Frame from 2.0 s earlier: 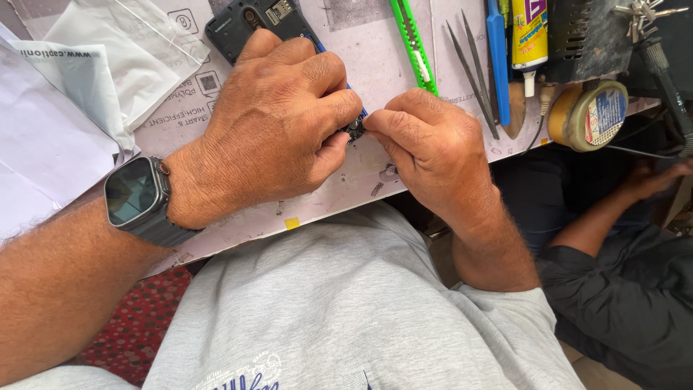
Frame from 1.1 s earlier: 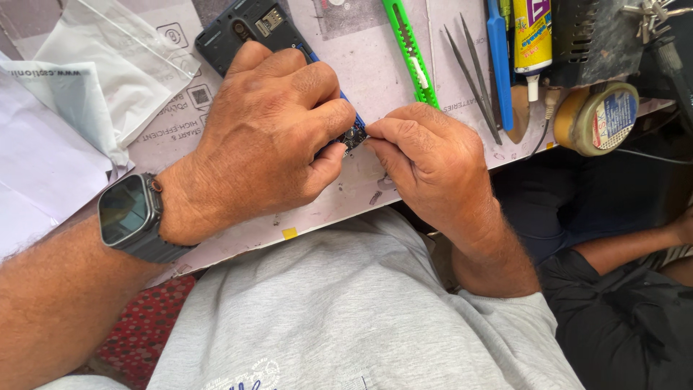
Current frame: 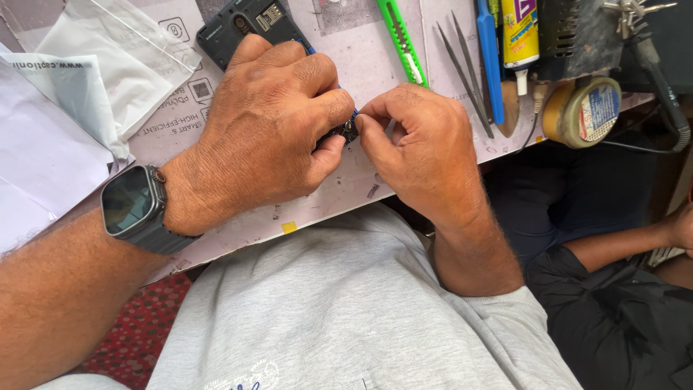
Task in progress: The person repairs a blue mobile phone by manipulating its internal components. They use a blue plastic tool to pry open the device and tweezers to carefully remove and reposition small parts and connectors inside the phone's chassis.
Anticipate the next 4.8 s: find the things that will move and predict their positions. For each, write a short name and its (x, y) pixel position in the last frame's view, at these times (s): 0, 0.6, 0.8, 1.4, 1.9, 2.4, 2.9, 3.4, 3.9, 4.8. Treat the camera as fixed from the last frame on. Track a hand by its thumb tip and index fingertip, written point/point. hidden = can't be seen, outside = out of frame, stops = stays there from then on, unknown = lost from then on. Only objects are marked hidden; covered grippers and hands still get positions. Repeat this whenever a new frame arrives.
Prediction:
blue mobile phone: (277, 69) (296, 30) (314, 72) (285, 71) (285, 84) (283, 85) (283, 85) (285, 86) (300, 80) (311, 39)
left hand: (340, 139)/(340, 121) (354, 107)/(352, 90) (361, 124)/(358, 111) (341, 127)/(336, 114) (339, 136)/(336, 122) (335, 138)/(331, 125) (336, 138)/(331, 125) (332, 141)/(331, 126) (301, 137)/(287, 98) (319, 114)/(321, 59)
right hand: (357, 120)/(369, 118) (365, 87)/(383, 84) (373, 112)/(385, 106) (374, 137)/(375, 114) (360, 137)/(367, 129) (358, 134)/(368, 133) (357, 135)/(366, 133) (359, 135)/(367, 133) (371, 76)/(368, 67) (339, 32)/(363, 36)

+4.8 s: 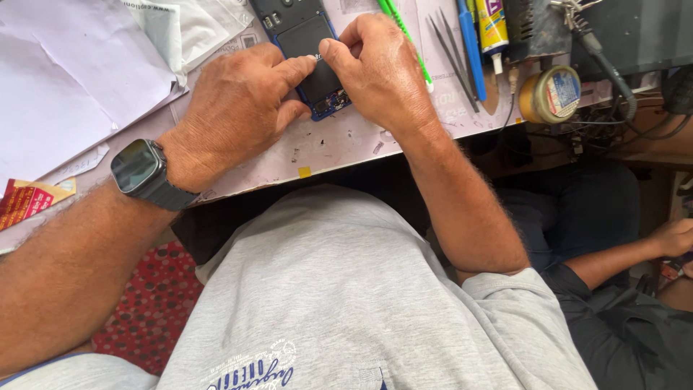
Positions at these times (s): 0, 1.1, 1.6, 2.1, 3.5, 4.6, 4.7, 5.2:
blue mobile phone: (302, 49) (315, 100) (318, 57) (320, 111) (311, 109) (306, 116) stops
left hand: (309, 114)/(310, 65) (299, 89)/(312, 59) (296, 78)/(302, 50) (287, 61)/(311, 63) (297, 77)/(293, 79) (289, 80)/(292, 83) stops
right hand: (326, 45)/(347, 50) (338, 54)/(354, 24) (348, 49)/(335, 26) (329, 96)/(321, 73) (326, 67)/(319, 71) (322, 82)/(320, 79) stops

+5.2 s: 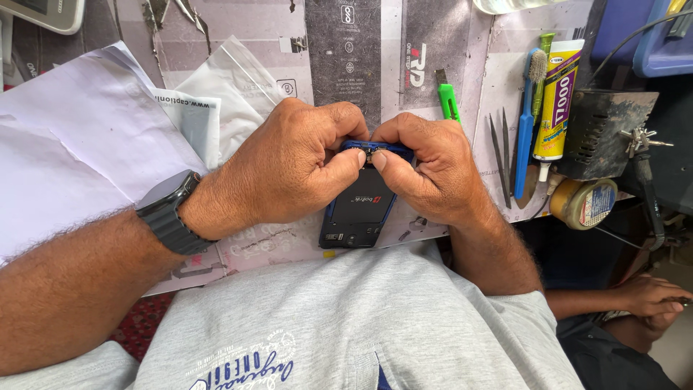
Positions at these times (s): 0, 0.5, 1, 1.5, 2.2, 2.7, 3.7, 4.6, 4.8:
left hand: (357, 156)/(356, 154) (361, 156)/(356, 154) (359, 157)/(355, 155) (361, 159)/(354, 155) (361, 163)/(353, 158) (360, 164)/(352, 159) (346, 165)/(349, 161) (353, 164)/(352, 156) (352, 163)/(351, 158)
right hand: (379, 157)/(375, 151) (381, 159)/(375, 151) (379, 160)/(374, 152) (380, 166)/(374, 151) (381, 172)/(374, 156) (376, 167)/(375, 156) (373, 166)/(374, 160) (380, 177)/(373, 156) (376, 174)/(372, 155)

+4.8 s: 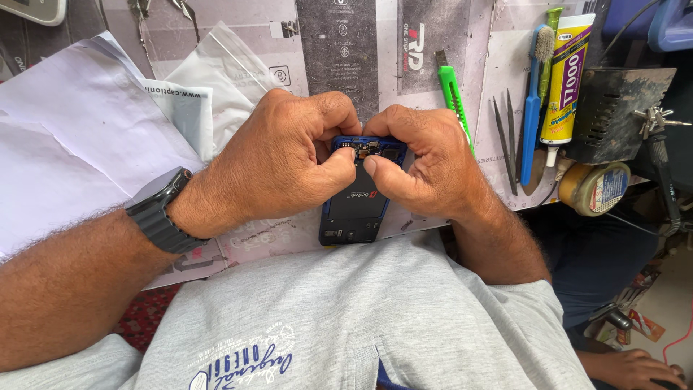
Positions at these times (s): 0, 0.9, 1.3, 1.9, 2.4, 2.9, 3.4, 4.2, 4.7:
left hand: (349, 152)/(348, 147) (338, 148)/(361, 120) (344, 147)/(362, 126) (345, 150)/(364, 126) (346, 152)/(364, 126) (364, 163)/(375, 129) (371, 163)/(370, 142) (360, 151)/(361, 145) (364, 154)/(365, 144)
right hand: (375, 163)/(370, 144) (386, 146)/(390, 136) (388, 146)/(388, 135) (387, 148)/(386, 137) (389, 148)/(385, 135) (382, 146)/(382, 133) (386, 151)/(379, 135) (385, 152)/(379, 136) (376, 149)/(380, 139)

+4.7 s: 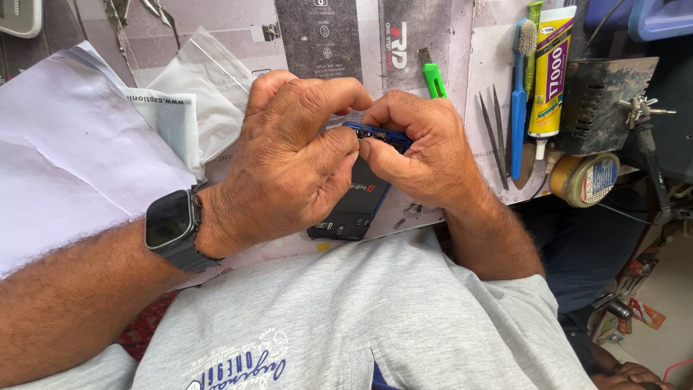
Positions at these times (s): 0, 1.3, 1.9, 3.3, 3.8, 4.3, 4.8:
blue mobile phone: (356, 183) (351, 187) (338, 190) (339, 179) (345, 173) (344, 168) (348, 166)
green utility knife: (436, 91) (436, 91) (436, 91) (436, 91) (435, 111) (417, 96) (471, 59)
left hand: (354, 154)/(355, 144) (335, 175)/(352, 134) (333, 174)/(350, 136) (332, 170)/(331, 105) (333, 167)/(327, 96) (330, 162)/(311, 105) (332, 162)/(311, 131)
right hand: (366, 147)/(370, 136) (369, 151)/(371, 139) (363, 161)/(362, 143) (496, 146)/(512, 134) (438, 132)/(452, 122) (412, 150)/(438, 104) (491, 131)/(508, 122)

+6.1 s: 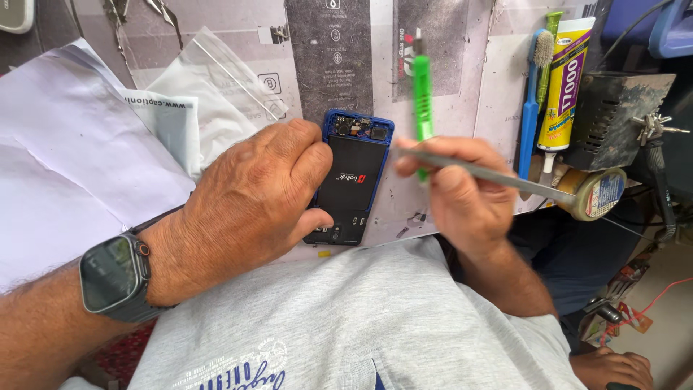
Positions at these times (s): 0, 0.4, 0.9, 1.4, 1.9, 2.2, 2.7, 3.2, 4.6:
metal tweezers: (487, 174) (471, 166) (433, 147) (432, 136) (436, 128) (439, 117) (436, 127) (436, 119) (424, 98)
left hand: (325, 231)/(321, 163) (315, 232)/(316, 164) (324, 233)/(311, 164) (320, 235)/(303, 174) (320, 236)/(300, 179) (322, 237)/(297, 186) (325, 240)/(303, 182) (319, 252)/(302, 189) (320, 258)/(300, 195)
right hand: (452, 174)/(436, 148) (421, 162)/(423, 139) (382, 153)/(393, 140) (382, 147)/(393, 133) (386, 145)/(398, 135) (398, 145)/(402, 133) (389, 141)/(398, 135) (394, 152)/(400, 139) (390, 145)/(393, 133)

